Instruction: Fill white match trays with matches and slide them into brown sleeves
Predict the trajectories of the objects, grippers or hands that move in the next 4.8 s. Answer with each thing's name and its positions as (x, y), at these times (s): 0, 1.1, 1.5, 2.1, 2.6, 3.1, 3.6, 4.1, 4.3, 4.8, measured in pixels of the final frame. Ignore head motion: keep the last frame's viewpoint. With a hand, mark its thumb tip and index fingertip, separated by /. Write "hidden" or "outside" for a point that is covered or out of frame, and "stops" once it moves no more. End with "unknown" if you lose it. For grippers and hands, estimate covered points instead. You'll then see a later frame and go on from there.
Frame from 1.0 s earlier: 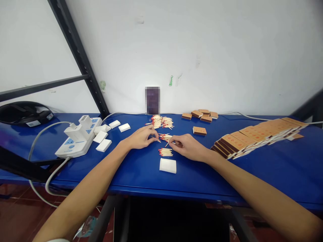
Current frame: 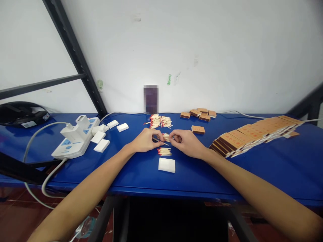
left hand: (164, 144)/(164, 142) (157, 141)/(157, 142) (163, 144)/(163, 144) (160, 140)/(159, 141) (160, 140)/(159, 140) (160, 139)/(162, 140) (160, 140)/(161, 143) (160, 137)/(160, 139) (160, 138)/(159, 139) (157, 138)/(160, 137)

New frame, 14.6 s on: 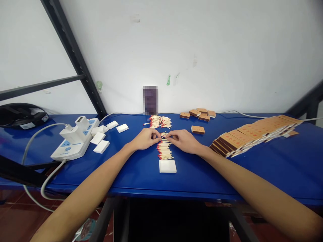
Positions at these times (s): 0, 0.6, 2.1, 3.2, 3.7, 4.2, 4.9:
left hand: (162, 139)/(161, 141) (159, 137)/(159, 139) (160, 138)/(161, 139) (160, 138)/(162, 138) (160, 141)/(163, 142) (164, 151)/(164, 142) (165, 158)/(162, 145)
right hand: (168, 139)/(166, 140) (172, 137)/(170, 138) (169, 134)/(168, 135) (169, 136)/(170, 139) (169, 143)/(167, 143) (168, 159)/(161, 143) (166, 153)/(161, 144)

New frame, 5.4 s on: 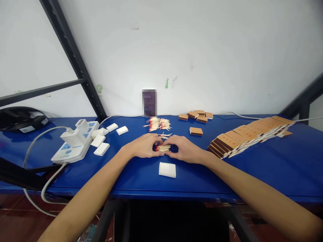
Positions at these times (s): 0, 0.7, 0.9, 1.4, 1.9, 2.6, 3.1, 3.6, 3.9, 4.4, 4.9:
bunch of red-tipped matches: (163, 149) (162, 148) (163, 148) (163, 148) (163, 149) (163, 147) (164, 147) (165, 146) (170, 157) (169, 167) (170, 168)
left hand: (165, 155)/(160, 148) (162, 153)/(160, 149) (162, 153)/(161, 149) (160, 153)/(158, 149) (158, 154)/(158, 150) (158, 153)/(158, 151) (158, 153)/(156, 149) (159, 153)/(157, 149) (162, 166)/(157, 162) (164, 174)/(163, 168) (169, 178)/(170, 163)
right hand: (165, 153)/(161, 148) (166, 152)/(161, 149) (166, 152)/(161, 149) (166, 151)/(160, 149) (166, 152)/(160, 148) (166, 150)/(159, 147) (166, 151)/(159, 148) (167, 150)/(161, 149) (171, 161)/(164, 160) (170, 171)/(164, 169) (175, 171)/(167, 168)

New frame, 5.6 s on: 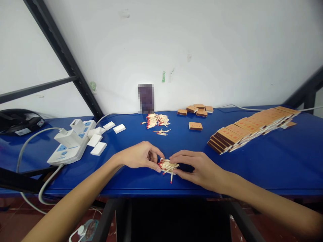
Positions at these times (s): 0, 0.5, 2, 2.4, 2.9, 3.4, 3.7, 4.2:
left hand: (163, 173)/(165, 162) (166, 175)/(165, 161) (166, 162)/(170, 159) (163, 163)/(167, 160) (162, 166)/(168, 161) (163, 164)/(168, 161) (163, 166)/(168, 161) (163, 170)/(171, 157)
right hand: (174, 170)/(167, 166) (174, 164)/(170, 166) (177, 161)/(171, 161) (177, 164)/(170, 162) (174, 166)/(169, 167) (174, 173)/(167, 167) (170, 168)/(168, 165) (171, 172)/(169, 160)

